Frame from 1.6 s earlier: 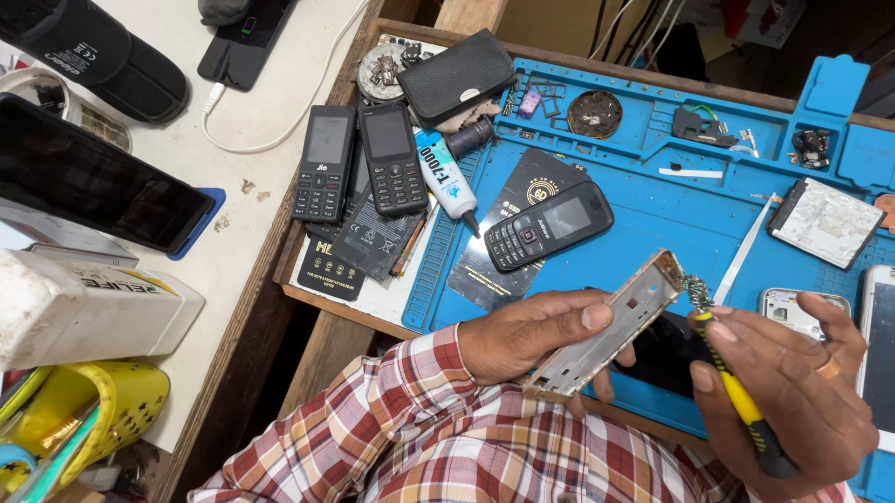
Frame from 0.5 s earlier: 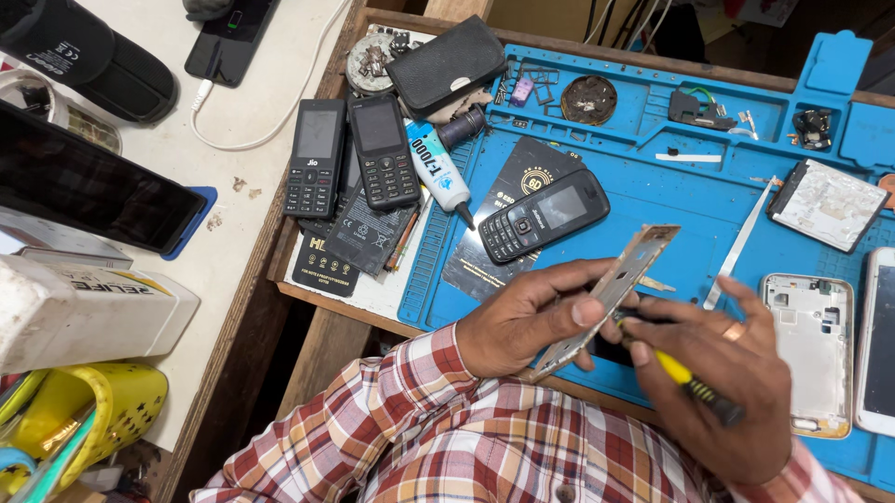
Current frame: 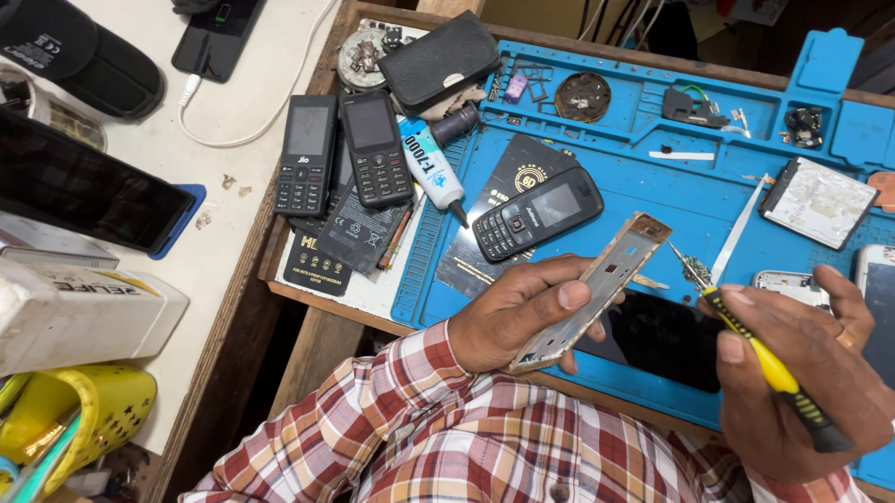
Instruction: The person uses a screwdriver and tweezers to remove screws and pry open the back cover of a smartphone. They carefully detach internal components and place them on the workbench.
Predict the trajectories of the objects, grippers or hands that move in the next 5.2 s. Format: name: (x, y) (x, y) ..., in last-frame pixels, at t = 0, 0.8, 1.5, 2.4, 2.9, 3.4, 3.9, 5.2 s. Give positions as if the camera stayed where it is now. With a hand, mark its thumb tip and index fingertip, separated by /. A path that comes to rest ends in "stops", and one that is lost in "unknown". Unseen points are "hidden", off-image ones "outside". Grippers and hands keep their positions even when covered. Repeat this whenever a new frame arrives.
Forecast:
gold-edged silver smartphone frame: (593, 293) (596, 293) (584, 294) (568, 262) (570, 261) (553, 243) (546, 238) (540, 231)
yellow and black screwdriver: (762, 356) (692, 367) (752, 354) (736, 364) (688, 370) (655, 390) (638, 395) (611, 400)
left hand: (579, 285)/(622, 275) (579, 293)/(621, 261) (572, 289)/(615, 275) (535, 251)/(594, 261) (539, 245)/(598, 262) (510, 219)/(577, 215) (503, 220)/(572, 212) (501, 230)/(567, 213)
right hand: (733, 329)/(733, 313) (671, 345)/(668, 332) (721, 325)/(720, 311) (695, 333)/(696, 330) (658, 352)/(660, 335) (628, 371)/(626, 359) (611, 379)/(609, 362) (595, 384)/(594, 368)

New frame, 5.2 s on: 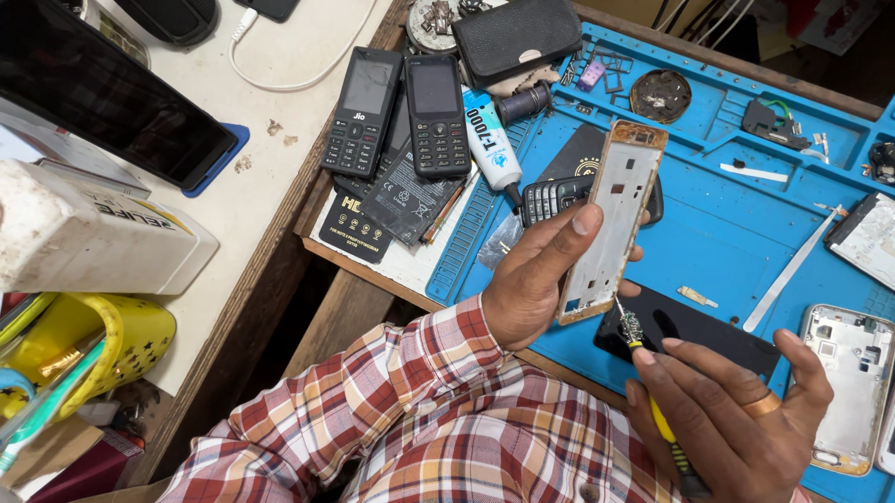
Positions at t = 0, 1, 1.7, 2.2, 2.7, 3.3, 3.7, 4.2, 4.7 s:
gold-edged silver smartphone frame: (613, 222) (607, 221) (614, 227) (615, 231) (627, 243) (633, 251) (632, 245) (632, 248) (641, 261)
yellow and black screwdriver: (654, 402) (662, 393) (664, 395) (666, 393) (672, 390) (699, 390) (677, 391) stops
left hand: (580, 215)/(638, 209) (589, 215)/(633, 198) (595, 216)/(636, 195) (601, 222)/(641, 192) (613, 238)/(650, 212) (617, 239)/(654, 211) (620, 238)/(645, 197) (626, 243)/(641, 191) (634, 263)/(656, 205)
right hand: (638, 385)/(642, 368) (642, 384)/(654, 353) (644, 384)/(656, 356) (645, 386)/(655, 353) (653, 371)/(663, 349) (683, 372)/(691, 354) (654, 372)/(666, 354) (655, 371)/(664, 351) (661, 366)/(672, 346)

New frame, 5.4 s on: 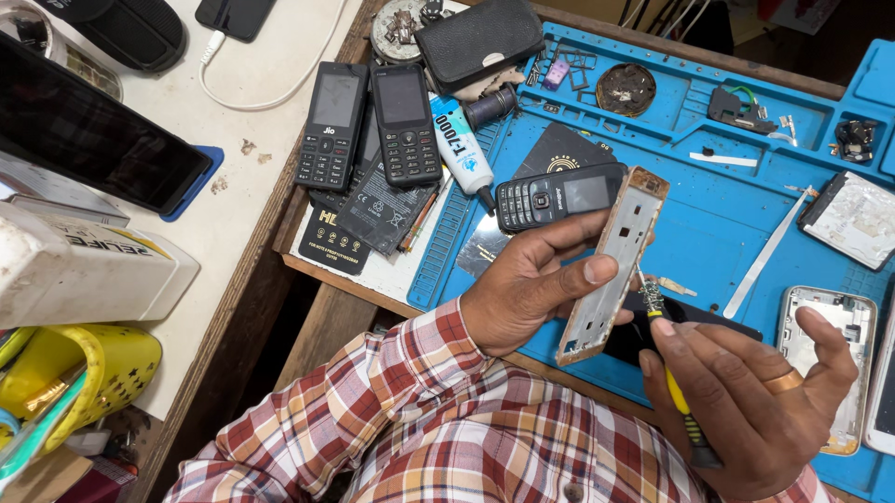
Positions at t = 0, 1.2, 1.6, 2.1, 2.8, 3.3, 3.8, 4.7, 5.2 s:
gold-edged silver smartphone frame: (611, 267) (623, 293) (612, 279) (605, 281) (594, 272) (593, 253) (580, 229) (572, 222) (575, 235)
yellow and black screwdriver: (671, 374) (728, 366) (731, 370) (790, 366) (790, 365) (729, 383) (702, 404) (658, 405) (673, 400)
left hand: (606, 259)/(630, 216) (609, 283)/(654, 255) (594, 261)/(639, 251) (582, 255)/(639, 260) (567, 239)/(634, 250) (563, 224)/(624, 223) (547, 204)/(611, 190) (532, 198)/(601, 190) (529, 197)/(599, 205)
right hand: (653, 354)/(659, 330) (711, 343)/(715, 324) (716, 353)/(721, 335) (754, 348)/(753, 337) (754, 339)/(745, 335) (701, 367)/(696, 342) (671, 396)/(665, 367) (632, 400)/(630, 374) (635, 393)/(629, 365)

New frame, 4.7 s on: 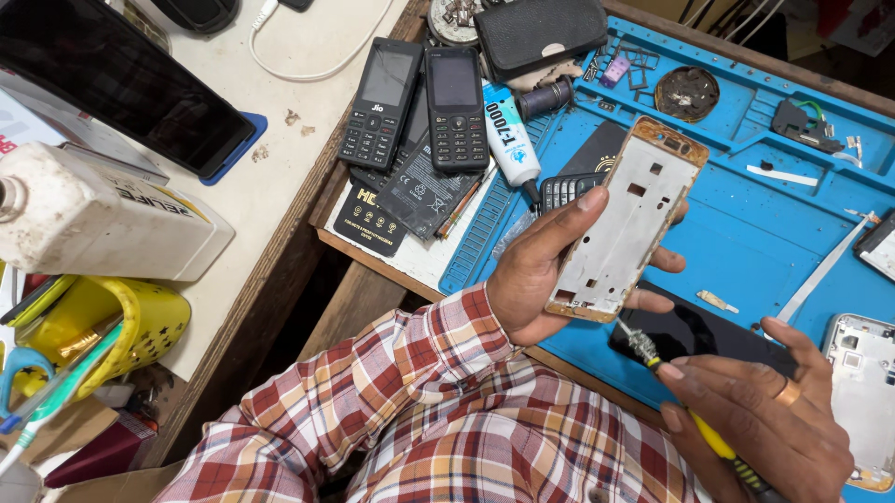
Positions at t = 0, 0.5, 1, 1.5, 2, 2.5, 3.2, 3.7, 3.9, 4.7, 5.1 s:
gold-edged silver smartphone frame: (628, 221) (630, 234) (655, 277) (662, 324) stops
yellow and black screwdriver: (695, 415) (711, 412) (652, 424) (640, 439) (752, 407) (834, 391) (822, 400) (806, 399) (782, 405) (640, 442) (836, 385)
left hand: (591, 191)/(660, 191) (587, 191)/(658, 205) (626, 229)/(690, 256) (651, 275)/(687, 338) (653, 273)/(696, 334) (650, 273)/(697, 332) (653, 270)/(700, 336) (653, 270)/(693, 337) (657, 267)/(693, 340) (653, 262)/(691, 324) (656, 271)/(701, 326)
right hand: (667, 407)/(668, 381) (671, 401)/(667, 373) (620, 417)/(618, 383) (619, 438)/(613, 398) (730, 389)/(725, 351) (806, 373)/(808, 343) (790, 382)/(804, 348) (773, 390)/(789, 350) (752, 384)/(762, 352) (610, 431)/(618, 397) (788, 363)/(793, 332)

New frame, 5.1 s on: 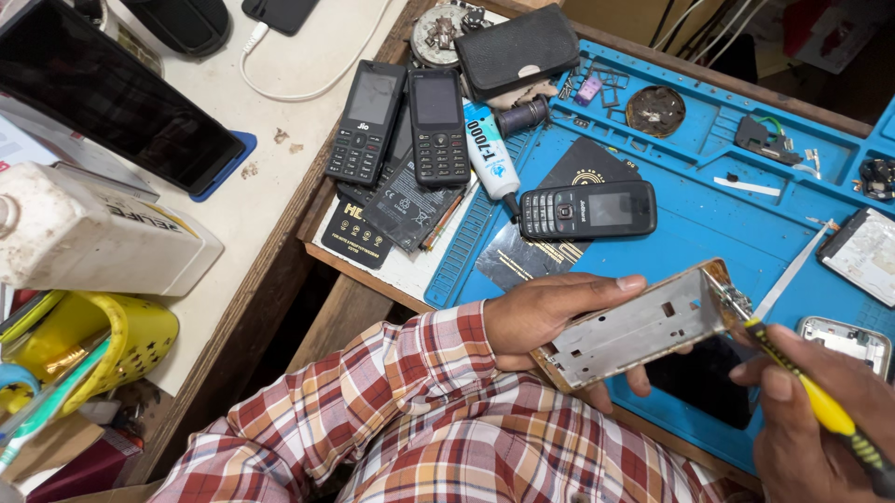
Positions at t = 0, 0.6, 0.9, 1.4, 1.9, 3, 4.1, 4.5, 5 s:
gold-edged silver smartphone frame: (636, 326) (632, 321) (634, 316) (636, 321) (636, 324) (636, 326) (631, 290) (628, 286) (634, 311)
yellow and black screwdriver: (803, 381) (731, 397) (614, 444) (693, 419) (776, 397) (784, 394) (792, 385) (807, 382) (775, 390)
left hand: (629, 276)/(675, 328) (629, 269)/(667, 331) (624, 261)/(671, 315) (624, 275)/(660, 332) (632, 271)/(668, 334) (632, 276)/(681, 327) (610, 244)/(665, 286) (604, 237)/(669, 275) (629, 268)/(673, 307)
right hand: (757, 362)/(761, 332) (701, 380)/(713, 347) (579, 430)/(587, 393) (668, 404)/(672, 369) (739, 376)/(749, 336) (749, 375)/(761, 332) (764, 348)/(766, 332) (774, 362)/(791, 346) (742, 365)/(761, 339)

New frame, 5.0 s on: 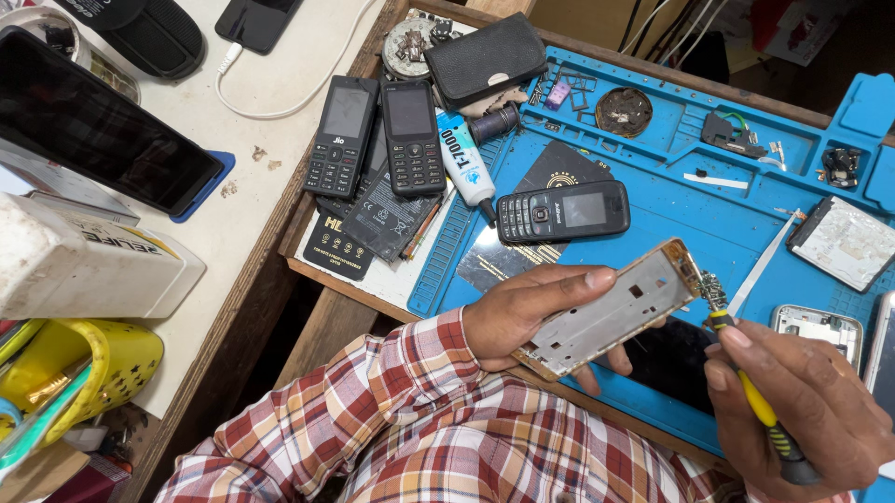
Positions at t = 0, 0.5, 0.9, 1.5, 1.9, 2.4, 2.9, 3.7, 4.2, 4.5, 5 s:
gold-edged silver smartphone frame: (608, 310) (605, 296) (602, 291) (603, 288) (603, 290) (605, 291) (608, 323) (610, 314) stops
yellow and black screwdriver: (747, 381) (745, 370) (751, 367) (734, 395) (778, 382) (774, 367) (740, 383) (632, 403) (729, 366) (726, 372) (680, 392)
left hand: (599, 268)/(647, 305) (591, 259)/(641, 290) (585, 251)/(633, 288) (589, 260)/(637, 264) (589, 252)/(638, 274) (587, 250)/(642, 274) (604, 275)/(642, 325) (576, 247)/(639, 306) (591, 261)/(635, 318) (595, 266)/(637, 321) (589, 261)/(637, 315)
right hand: (715, 359)/(730, 332) (724, 347)/(729, 327) (728, 338)/(732, 321) (706, 368)/(693, 364) (742, 356)/(743, 338) (746, 347)/(752, 328) (712, 349)/(730, 338) (605, 387)/(613, 363) (702, 353)/(718, 338) (694, 351)/(710, 337) (647, 374)/(657, 358)

